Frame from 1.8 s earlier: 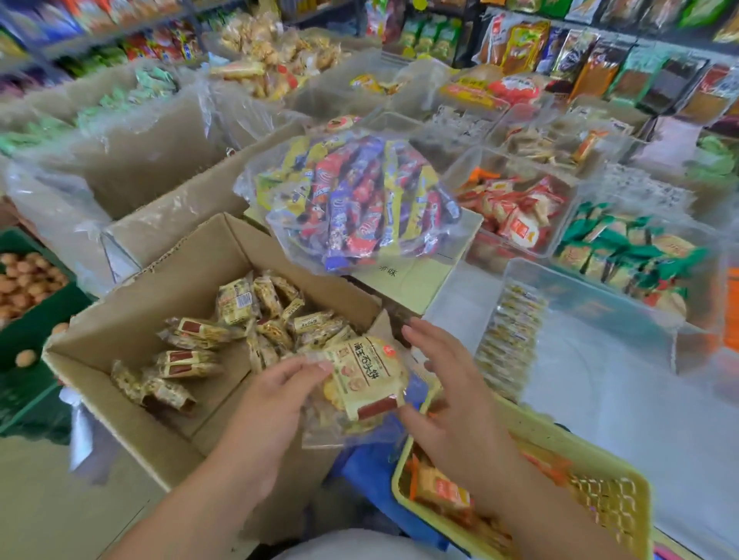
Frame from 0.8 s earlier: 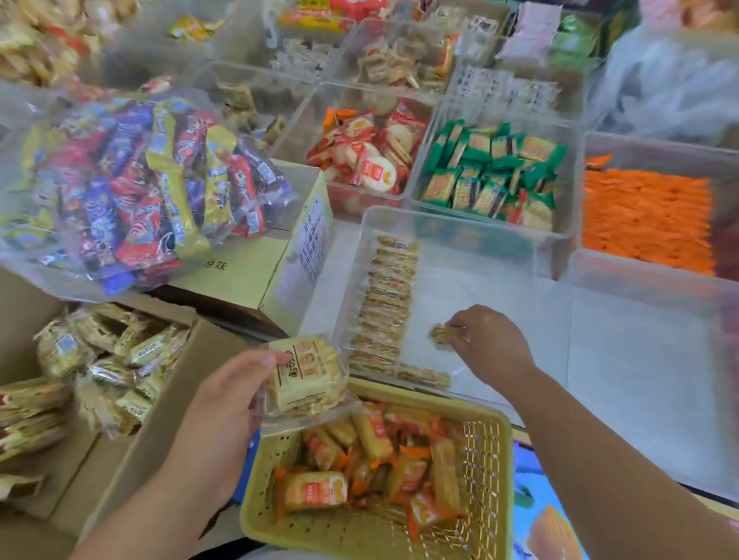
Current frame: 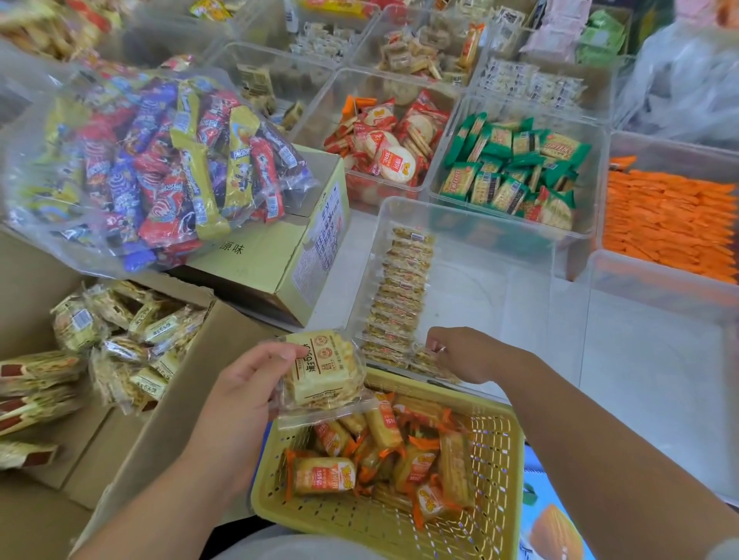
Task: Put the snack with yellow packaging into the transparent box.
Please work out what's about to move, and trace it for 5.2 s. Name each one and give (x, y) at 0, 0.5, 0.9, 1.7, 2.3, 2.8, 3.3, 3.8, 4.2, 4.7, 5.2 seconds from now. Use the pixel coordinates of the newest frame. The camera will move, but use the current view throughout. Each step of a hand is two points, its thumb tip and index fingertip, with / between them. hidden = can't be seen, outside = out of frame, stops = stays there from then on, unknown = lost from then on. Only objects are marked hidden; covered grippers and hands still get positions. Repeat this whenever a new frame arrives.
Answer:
yellow cracker packet: (321, 368) (321, 371) (329, 387) (341, 365) (461, 321) (436, 341) stops
yellow cracker packet: (323, 393) (318, 399) (298, 389) (311, 401) (303, 394) (301, 389) (302, 374) (387, 366) (465, 296) (439, 332) (436, 335)
left hand: (291, 357)/(307, 358) (289, 368)/(303, 336) (325, 387)/(290, 324) (319, 366)/(327, 337) (285, 373)/(303, 345) (283, 369)/(299, 344) (283, 348)/(296, 322) (391, 385)/(407, 327) (382, 380)/(341, 310) (376, 386)/(345, 319) (376, 383)/(347, 318)
right hand: (439, 352)/(431, 351) (394, 358)/(385, 328) (309, 463)/(306, 344) (317, 389)/(327, 330) (474, 306)/(460, 300) (454, 343)/(449, 344) (438, 332)/(438, 327) (392, 316)/(366, 323) (471, 302)/(461, 287) (435, 329)/(427, 316) (429, 327)/(426, 314)

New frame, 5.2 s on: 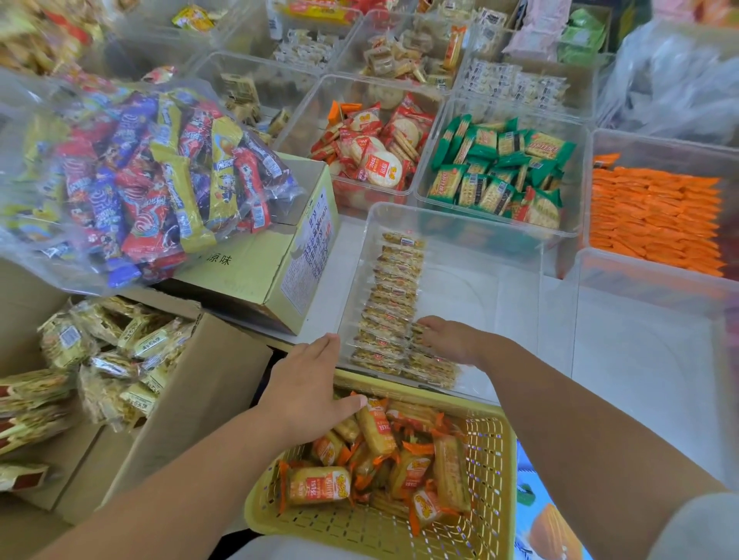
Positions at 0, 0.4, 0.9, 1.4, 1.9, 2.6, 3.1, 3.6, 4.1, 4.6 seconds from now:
yellow cracker packet: (18, 477) (18, 477) (18, 477) (18, 477) (23, 462) outside (66, 498) (300, 403) (452, 311) (435, 312)
yellow cracker packet: (30, 430) (30, 430) (30, 430) (30, 430) (26, 440) outside (47, 451) (216, 422) (301, 355) (318, 355)
yellow cracker packet: (32, 389) (32, 389) (32, 389) (32, 389) (25, 390) outside (54, 421) (203, 390) (285, 340) (300, 342)
left hand: (368, 390)/(337, 325) (263, 419)/(254, 364) outside outside/(32, 408) outside/(32, 419) outside outside/(57, 412) (200, 408)/(205, 374) (301, 345)/(303, 331) (312, 343)/(316, 327)
right hand: (421, 331)/(418, 318) (361, 319)/(366, 293) outside/(49, 469) (36, 495)/(98, 464) (43, 493)/(100, 465) outside/(5, 416) (64, 504)/(73, 464) (322, 433)/(306, 410) (457, 326)/(456, 301) (444, 312)/(443, 305)

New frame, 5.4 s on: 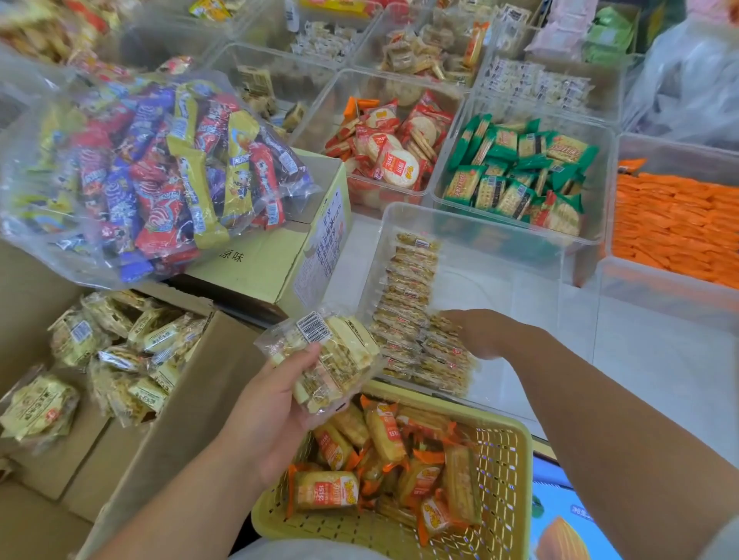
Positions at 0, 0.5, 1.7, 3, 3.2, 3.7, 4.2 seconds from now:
yellow cracker packet: (329, 364) (362, 386) (456, 290) (446, 318) (453, 314) stops
yellow cracker packet: (307, 346) (334, 351) (345, 337) (350, 336) (367, 323) (393, 348) (413, 348)
left hand: (317, 349)/(331, 336) (353, 376)/(330, 327) (336, 325)/(333, 308) (344, 330)/(348, 309) (356, 343)/(375, 304) (365, 365)/(401, 342) (394, 362)/(408, 313)
right hand: (472, 331)/(441, 309) (383, 356)/(383, 323) (478, 310)/(465, 282) (442, 312)/(440, 291) (440, 308)/(443, 287) (432, 379)/(410, 326) (459, 345)/(440, 323)

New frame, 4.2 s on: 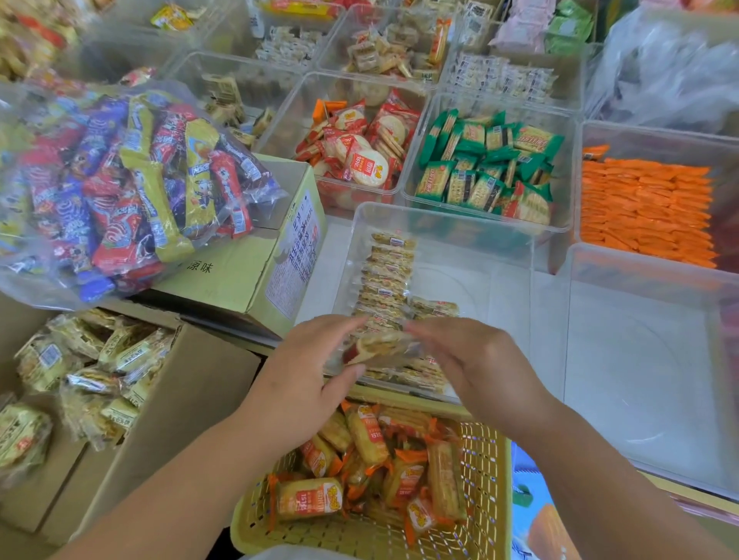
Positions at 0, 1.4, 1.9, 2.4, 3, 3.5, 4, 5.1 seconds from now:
yellow cracker packet: (381, 348) (429, 300) stops
yellow cracker packet: (16, 439) (16, 439) (16, 439) (16, 439) (16, 439) (22, 430) (25, 439) outside
yellow cracker packet: outside outside outside outside outside (36, 444) (37, 450) outside
left hand: (364, 364)/(374, 313) (346, 387)/(328, 322) (3, 496)/outside outside outside outside/(3, 388) (2, 463)/(25, 403) outside
right hand: (428, 341)/(407, 321) (406, 297)/(414, 271) (5, 517)/(36, 475) (34, 489)/(90, 460) (33, 484)/(93, 464) (34, 482)/(93, 465) (35, 483)/(93, 466) outside/(69, 452)

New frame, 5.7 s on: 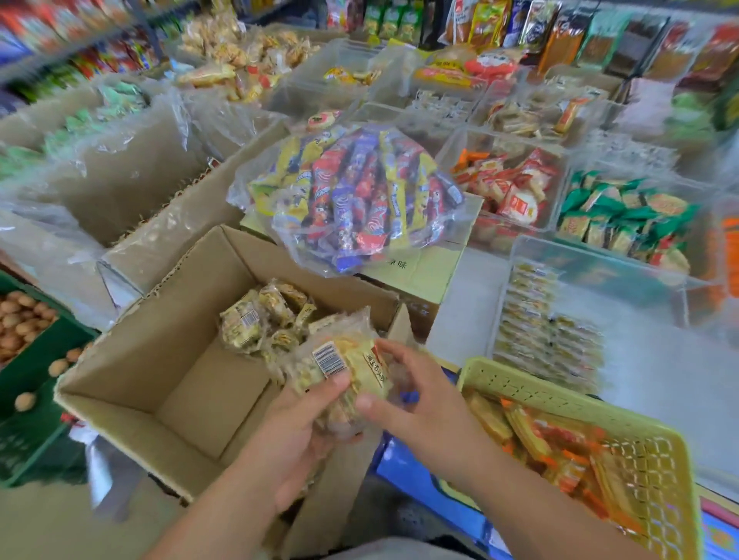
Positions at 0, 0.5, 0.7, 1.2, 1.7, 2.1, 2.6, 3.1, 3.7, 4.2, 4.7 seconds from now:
yellow cracker packet: (344, 367) (506, 386) (539, 369) (547, 363) (606, 342) (598, 301) (567, 317) (602, 308) stops
yellow cracker packet: (327, 393) (517, 385) (530, 383) (561, 372) (593, 349) (562, 318) (547, 319) (571, 322) (657, 322) (622, 343) (618, 271)
yellow cracker packet: (323, 375) (474, 365) (480, 359) (501, 351) (534, 338) (515, 316) (503, 320) (526, 324) (579, 330) (542, 301) (528, 314)
left hand: (353, 378)/(352, 355) (493, 403)/(439, 350) (492, 375)/(451, 348) (508, 353)/(484, 343) (530, 338)/(512, 327) (512, 321)/(495, 315) (501, 322)/(486, 320) (530, 338)/(494, 316) (610, 367)/(564, 324) (536, 295)/(524, 294) (510, 298)/(519, 300)
right hand: (359, 400)/(371, 341) (510, 381)/(491, 364) (540, 366)/(524, 347) (560, 397)/(562, 363) (596, 359)/(603, 332) (607, 310)/(599, 300) (576, 310)/(560, 305) (577, 303)/(572, 295) (598, 326)/(551, 335) (586, 357)/(565, 346) (594, 283)/(581, 278)

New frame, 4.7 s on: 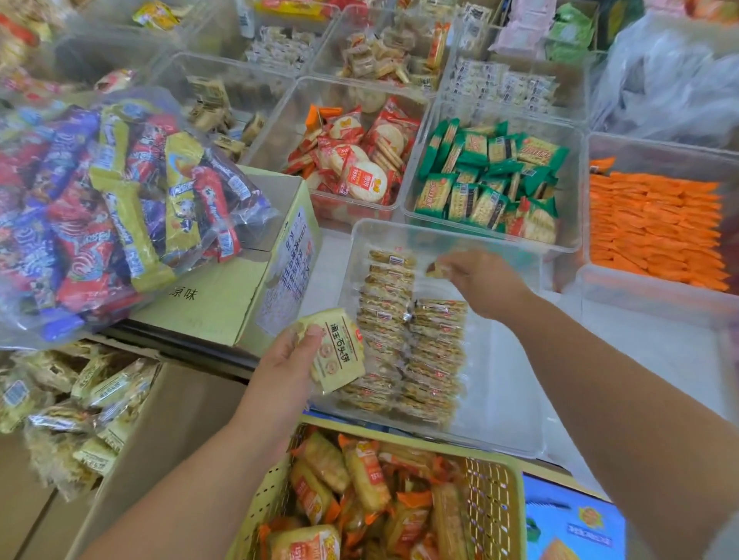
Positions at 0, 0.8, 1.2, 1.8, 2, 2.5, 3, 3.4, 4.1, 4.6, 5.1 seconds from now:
yellow cracker packet: (442, 270) (429, 296) (438, 296) (438, 296) (438, 296) (438, 296) (438, 296) hidden hidden hidden hidden
yellow cracker packet: (333, 349) (345, 344) (320, 333) (399, 337) (452, 257) (436, 280) (430, 287) (418, 286) hidden hidden hidden
yellow cracker packet: hidden hidden hidden hidden hidden hidden hidden hidden outside (71, 420) (67, 431)
left hand: (317, 326)/(330, 325) (329, 319)/(342, 312) (307, 312)/(317, 312) (337, 312)/(357, 319) (369, 361)/(324, 318) (378, 388)/(327, 318) (378, 389)/(329, 318) (313, 423)/(295, 352) (16, 474)/outside (88, 452)/(72, 396) (83, 439)/(74, 405)
right hand: (448, 268)/(440, 262) (423, 291)/(424, 283) (440, 273)/(444, 262) (426, 344)/(407, 318) (469, 264)/(464, 246) (429, 278)/(428, 268) (424, 276)/(426, 272) (406, 292)/(422, 268) (15, 548)/(75, 497) (39, 536)/(80, 486) (49, 534)/(86, 486)

